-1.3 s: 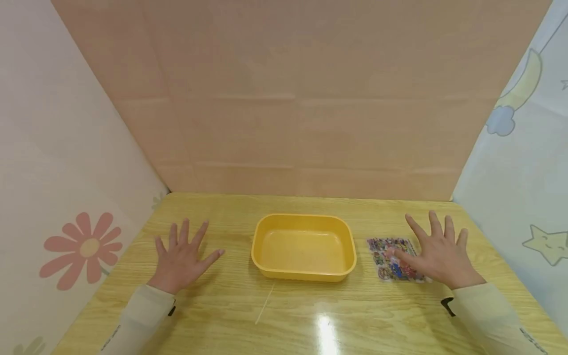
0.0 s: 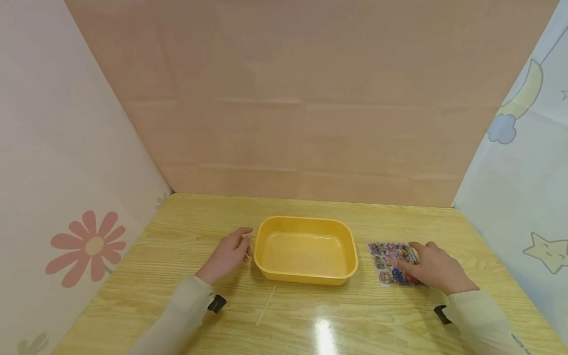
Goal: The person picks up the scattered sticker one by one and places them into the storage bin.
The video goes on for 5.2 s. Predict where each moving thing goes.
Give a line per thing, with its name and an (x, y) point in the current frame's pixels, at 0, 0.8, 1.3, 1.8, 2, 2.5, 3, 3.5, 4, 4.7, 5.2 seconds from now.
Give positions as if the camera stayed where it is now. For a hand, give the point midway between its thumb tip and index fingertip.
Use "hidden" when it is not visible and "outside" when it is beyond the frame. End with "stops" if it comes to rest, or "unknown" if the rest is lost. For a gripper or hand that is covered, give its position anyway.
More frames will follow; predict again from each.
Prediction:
right hand: (411, 257) (410, 259) (410, 260) (409, 260) (409, 259) (414, 261) (414, 262) (414, 262) (421, 261) (422, 261) (420, 253)

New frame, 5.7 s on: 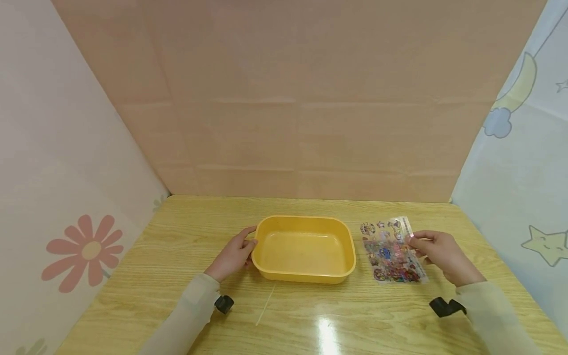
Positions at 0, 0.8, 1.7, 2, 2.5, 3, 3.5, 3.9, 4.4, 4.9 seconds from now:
clear cartoon sticker sheet: (388, 242) (379, 231) (356, 232) (347, 234) (336, 238) (330, 244) (321, 247) (318, 249) stops
right hand: (416, 239) (408, 230) (384, 226) (375, 227) (360, 228) (348, 231) (341, 234) (337, 236) (336, 239) (337, 241)

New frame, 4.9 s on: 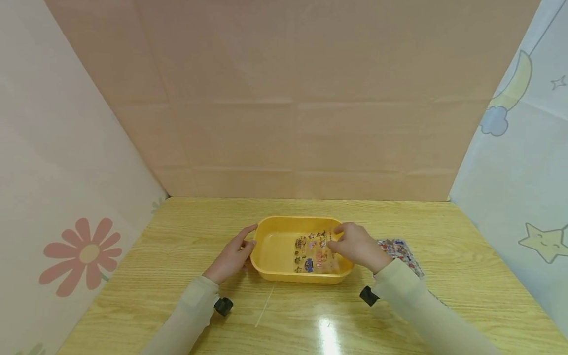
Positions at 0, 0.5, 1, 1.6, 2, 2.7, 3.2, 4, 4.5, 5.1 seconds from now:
clear cartoon sticker sheet: (314, 252) (314, 253) (299, 256) stops
clear cartoon sticker sheet: (397, 257) (397, 257) (397, 257) (397, 257) (397, 257) (392, 261) (384, 260) stops
right hand: (335, 241) (334, 245) (338, 245) (370, 238) (392, 246) (413, 267) (404, 265) (399, 256) stops

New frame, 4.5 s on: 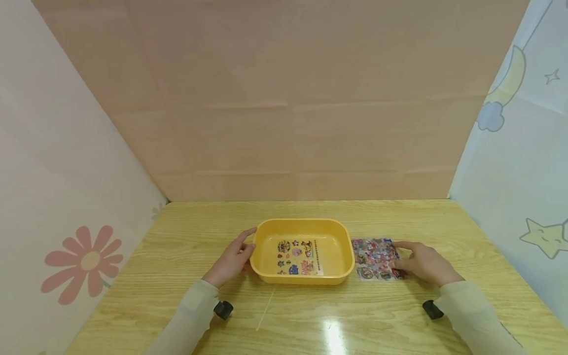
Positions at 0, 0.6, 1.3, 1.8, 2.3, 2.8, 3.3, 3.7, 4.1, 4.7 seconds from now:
clear cartoon sticker sheet: (377, 258) (378, 257) (378, 258) (379, 255) (380, 252) (382, 248) (383, 243) (383, 240) (382, 236) (381, 231)
right hand: (398, 255) (398, 258) (401, 257) (408, 256) (412, 252) (415, 246) (416, 241) (415, 238) (415, 235) (415, 231)

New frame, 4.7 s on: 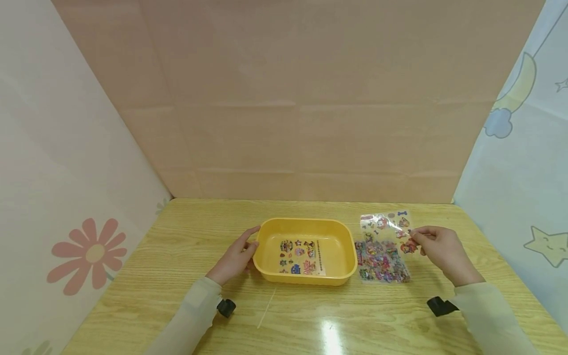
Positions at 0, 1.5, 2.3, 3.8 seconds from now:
clear cartoon sticker sheet: (387, 234) (369, 229) (348, 235) (319, 247)
right hand: (419, 234) (398, 228) (375, 230) (341, 240)

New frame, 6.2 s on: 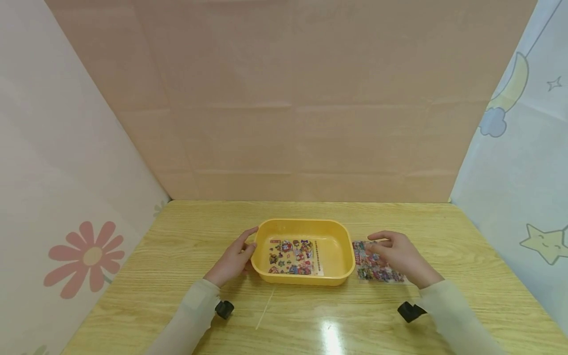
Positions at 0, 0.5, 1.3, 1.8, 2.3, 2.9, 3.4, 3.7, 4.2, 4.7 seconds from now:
right hand: (374, 244) (390, 249) (398, 255) (397, 257) (396, 260) (401, 259) (407, 261) stops

